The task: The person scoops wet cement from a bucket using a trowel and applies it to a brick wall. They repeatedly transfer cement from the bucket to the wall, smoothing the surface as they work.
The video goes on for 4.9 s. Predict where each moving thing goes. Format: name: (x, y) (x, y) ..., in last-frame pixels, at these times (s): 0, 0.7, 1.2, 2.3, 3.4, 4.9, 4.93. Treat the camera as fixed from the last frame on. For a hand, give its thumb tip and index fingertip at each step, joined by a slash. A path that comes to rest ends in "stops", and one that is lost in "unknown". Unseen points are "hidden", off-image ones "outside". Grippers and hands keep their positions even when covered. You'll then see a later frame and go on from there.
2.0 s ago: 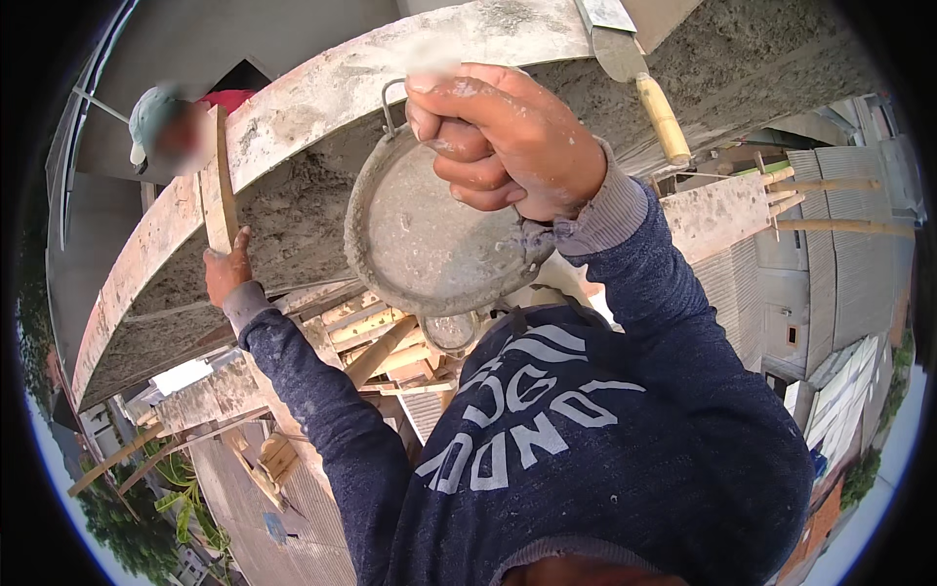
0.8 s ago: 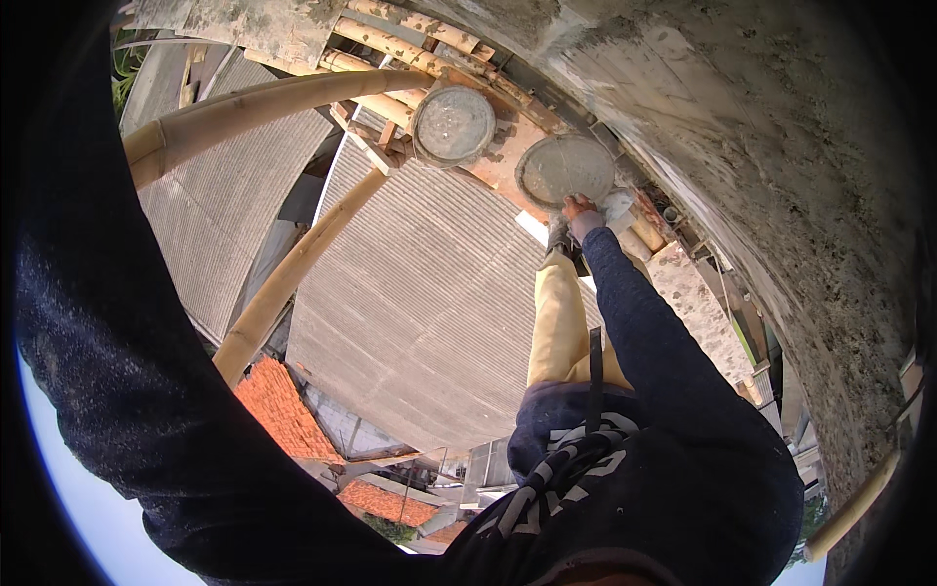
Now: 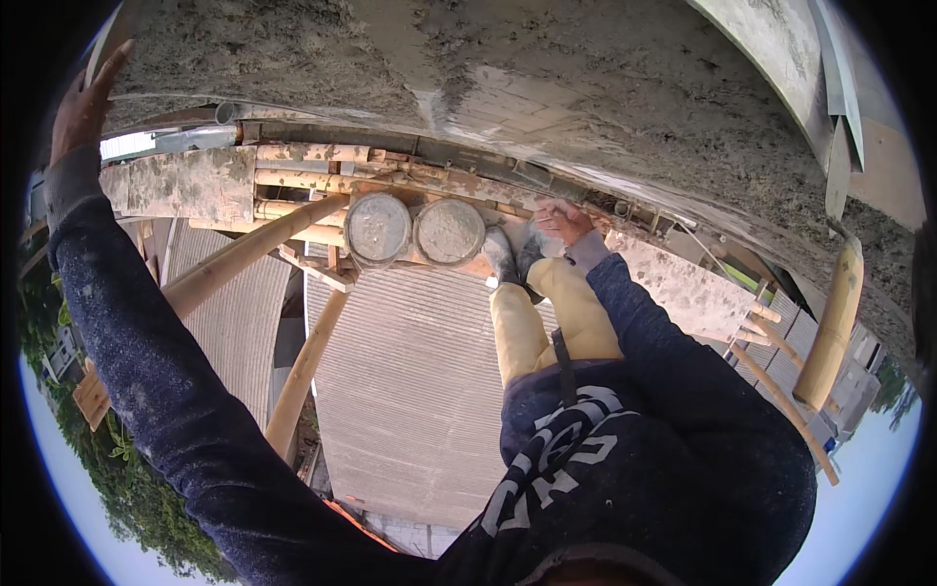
cement bucket with wire handle: (449, 231) (449, 231) (449, 231) (449, 231) (444, 224) (475, 248) (476, 248)
steel trowel with wooden handle: (837, 190) (864, 248) (543, 224) (649, 240) (465, 180) (466, 225) (463, 218)
right hand: (549, 206)/(537, 206) (844, 314)/(807, 294) (550, 370)/(551, 317) (679, 280)/(678, 259) (505, 171)/(488, 166) (503, 206)/(485, 212) (502, 202)/(483, 207)

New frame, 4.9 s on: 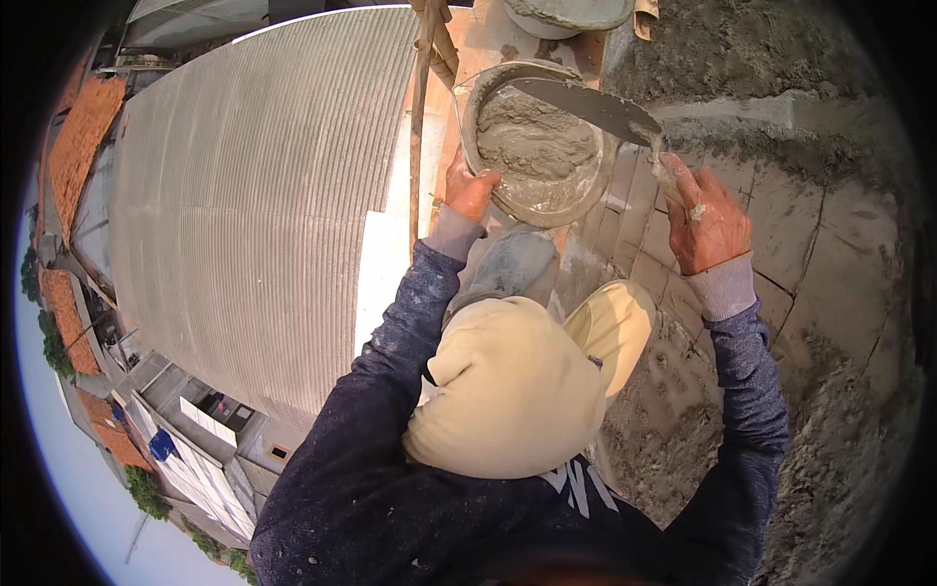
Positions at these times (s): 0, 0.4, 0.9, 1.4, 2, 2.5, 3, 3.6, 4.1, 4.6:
cement bucket with wire handle: (537, 144) (548, 139) (540, 135) (546, 136) (516, 143) (499, 144) (495, 143) (528, 137) (533, 144) (518, 142)
steel trowel with wooden handle: (618, 117) (559, 183) (615, 141) (575, 176) (542, 177) (604, 154) (582, 172) (672, 179) (561, 176) (644, 197)
left hand: (498, 174)/(489, 139) (512, 171)/(500, 134) (504, 170)/(488, 127) (494, 168)/(482, 138) (443, 185)/(435, 150) (429, 191)/(418, 160) (422, 189)/(422, 173) (469, 176)/(456, 145) (485, 183)/(464, 147) (445, 184)/(438, 155)
right hand: (671, 203)/(664, 161) (586, 221)/(591, 196) (637, 216)/(640, 175) (605, 243)/(618, 212) (579, 237)/(591, 205) (624, 229)/(637, 199) (622, 239)/(628, 223) (703, 250)/(712, 221) (598, 229)/(605, 200) (673, 249)/(666, 249)

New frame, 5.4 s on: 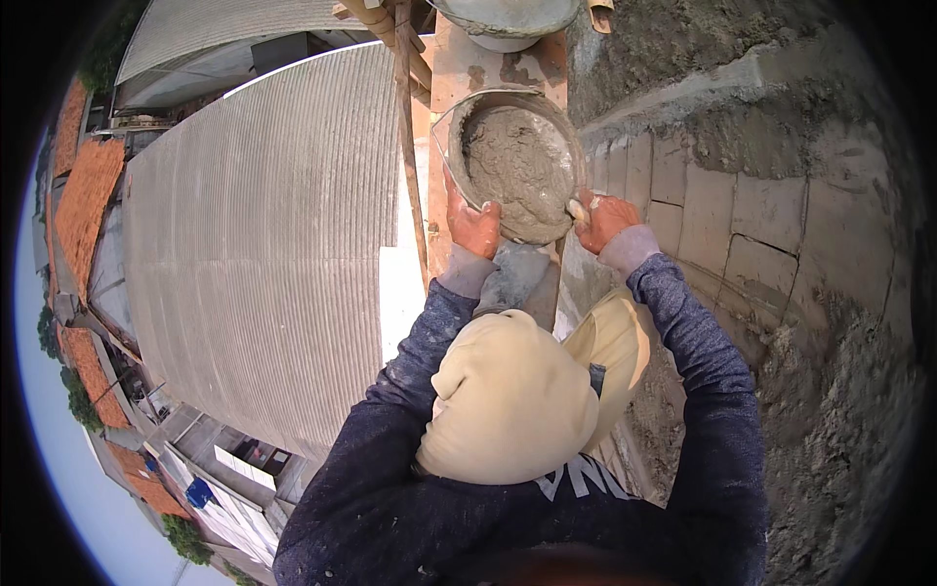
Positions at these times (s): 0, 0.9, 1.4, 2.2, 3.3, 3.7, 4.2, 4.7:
cement bucket with wire handle: (515, 166) (495, 166) (516, 168) (489, 168) (516, 170) (512, 173) (478, 172) (456, 192)
steel trowel with wooden handle: (545, 190) (817, 202) (630, 162) (534, 187) (557, 150) (544, 189) (523, 199) (596, 188)
left hand: (491, 205)/(447, 157) (454, 212)/(436, 180) (484, 207)/(453, 159) (449, 207)/(438, 180) (483, 210)/(456, 173) (483, 213)/(448, 169) (430, 221)/(427, 204) (414, 243)/(401, 211)
right hand: (584, 225)/(584, 201) (813, 248)/(809, 247) (674, 220)/(674, 193) (581, 242)/(585, 208) (589, 204)/(594, 183) (581, 238)/(593, 218) (571, 246)/(575, 226) (625, 243)/(634, 218)

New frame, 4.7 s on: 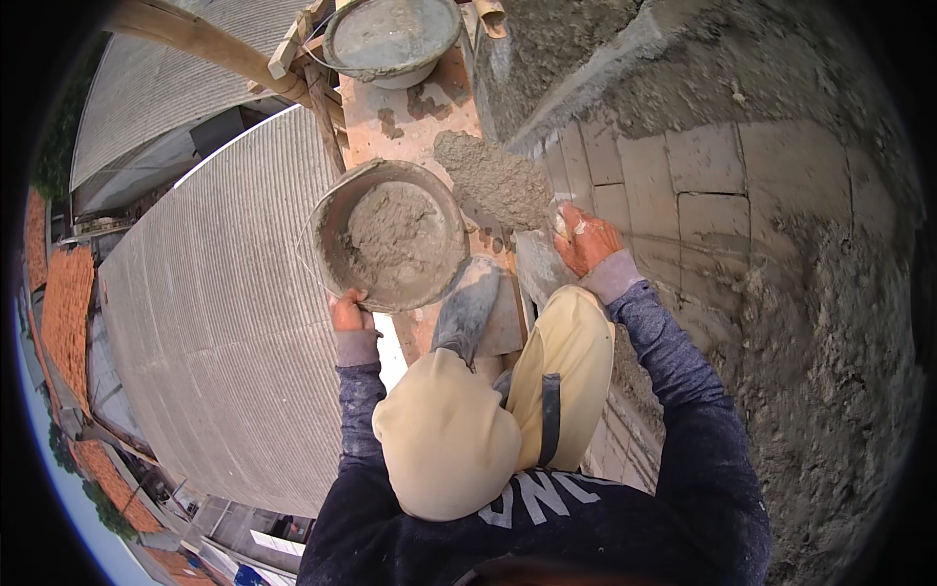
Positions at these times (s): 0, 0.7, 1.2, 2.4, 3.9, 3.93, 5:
cement bucket with wire handle: (389, 236) (386, 238) (407, 223) (412, 217) (422, 217) (422, 218) (419, 211)
steel trowel with wooden handle: (515, 193) (595, 199) (577, 207) (456, 246) (457, 240) (456, 237) (904, 271)
left hand: (362, 295)/(344, 268) (356, 284)/(349, 272) (381, 273)/(364, 254) (377, 255)/(353, 240) (391, 232)/(353, 220) (391, 232)/(354, 222) (387, 251)/(355, 231)
right hand: (560, 239)/(562, 211) (619, 227)/(621, 228) (634, 258)/(637, 227) (518, 288)/(517, 263) (497, 274)/(499, 250) (499, 271)/(502, 248) (886, 325)/(881, 315)

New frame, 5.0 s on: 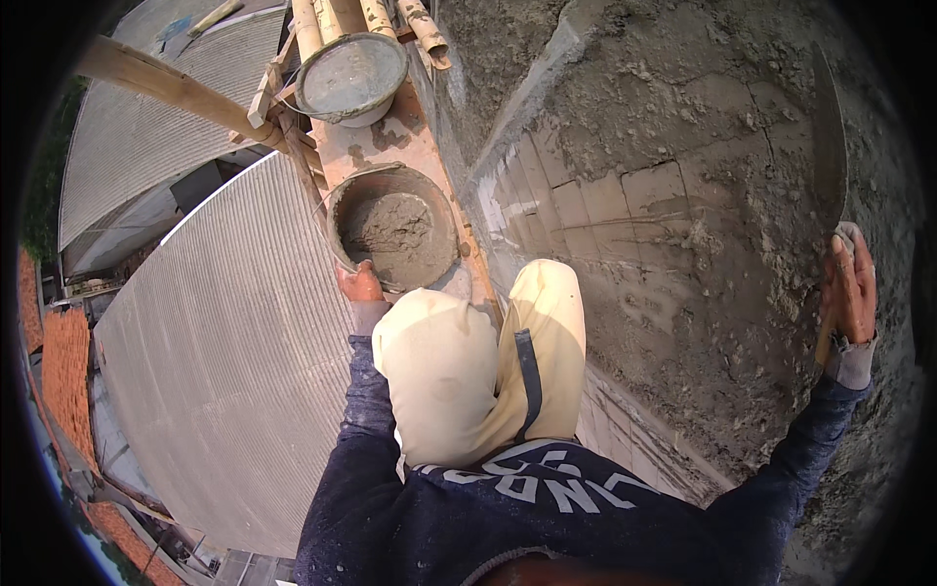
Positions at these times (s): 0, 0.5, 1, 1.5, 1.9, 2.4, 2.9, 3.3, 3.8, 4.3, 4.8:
cement bucket with wire handle: (392, 229) (403, 224) (446, 183) (460, 188) (314, 265) (246, 289) hidden hidden hidden hidden (615, 579)
steel trowel with wooden handle: (832, 168) (498, 190) (461, 234) (502, 207) (415, 390) (853, 325) (848, 379) hidden (896, 370) (809, 497) (651, 543)
left hand: (369, 266)/(339, 253) (379, 252)/(348, 220) (408, 215)/(383, 161) (402, 231)/(369, 179) (263, 319)/(232, 278) (184, 376)/(150, 305) unknown
right hand: (827, 223)/(823, 220) (550, 221)/(544, 197) (492, 260)/(494, 242) (548, 269)/(556, 246) (544, 436)/(539, 409) (860, 429)/(861, 398) (853, 497)/(853, 436) unknown

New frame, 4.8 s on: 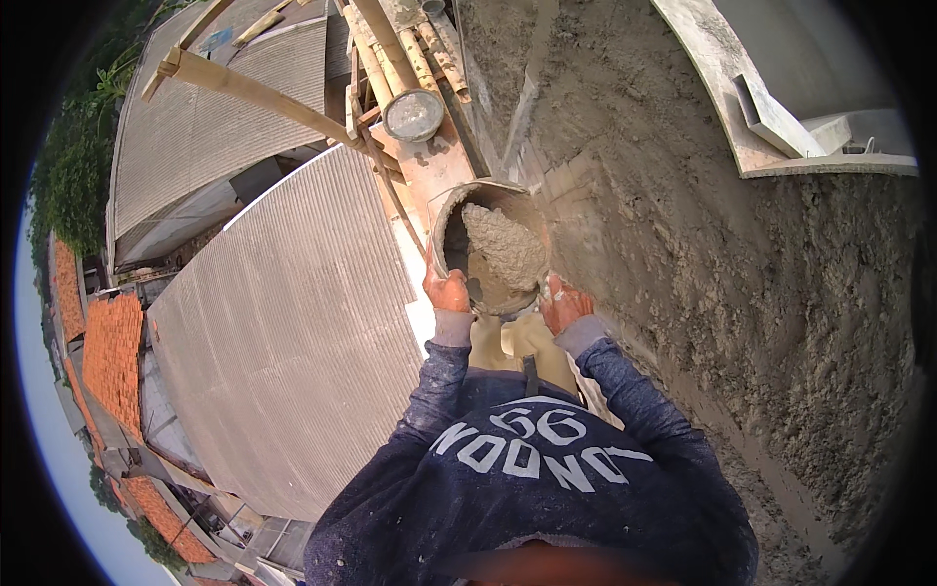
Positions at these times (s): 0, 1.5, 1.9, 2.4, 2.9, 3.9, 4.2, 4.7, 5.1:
cement bucket with wire handle: (492, 246) (525, 222) (520, 226) (525, 243) (527, 238) (544, 232) (539, 232) (512, 212) (478, 217)
steel trowel with wooden handle: (515, 259) (570, 244) (516, 266) (573, 227) (582, 223) (595, 249) (525, 281) (531, 240) (505, 234)
left hand: (456, 275)/(433, 241) (484, 253)/(497, 198) (470, 256)/(460, 204) (472, 269)/(456, 211) (467, 259)/(460, 193) (494, 253)/(501, 187) (478, 254)/(476, 187) (465, 241)/(450, 189) (443, 246)/(422, 209)
right hand: (545, 305)/(553, 290) (601, 283)/(598, 263) (544, 306)/(552, 281) (590, 268)/(593, 239) (604, 289)/(603, 252) (626, 289)/(633, 274) (549, 319)/(559, 299) (555, 295)/(571, 278) (527, 277)/(540, 263)

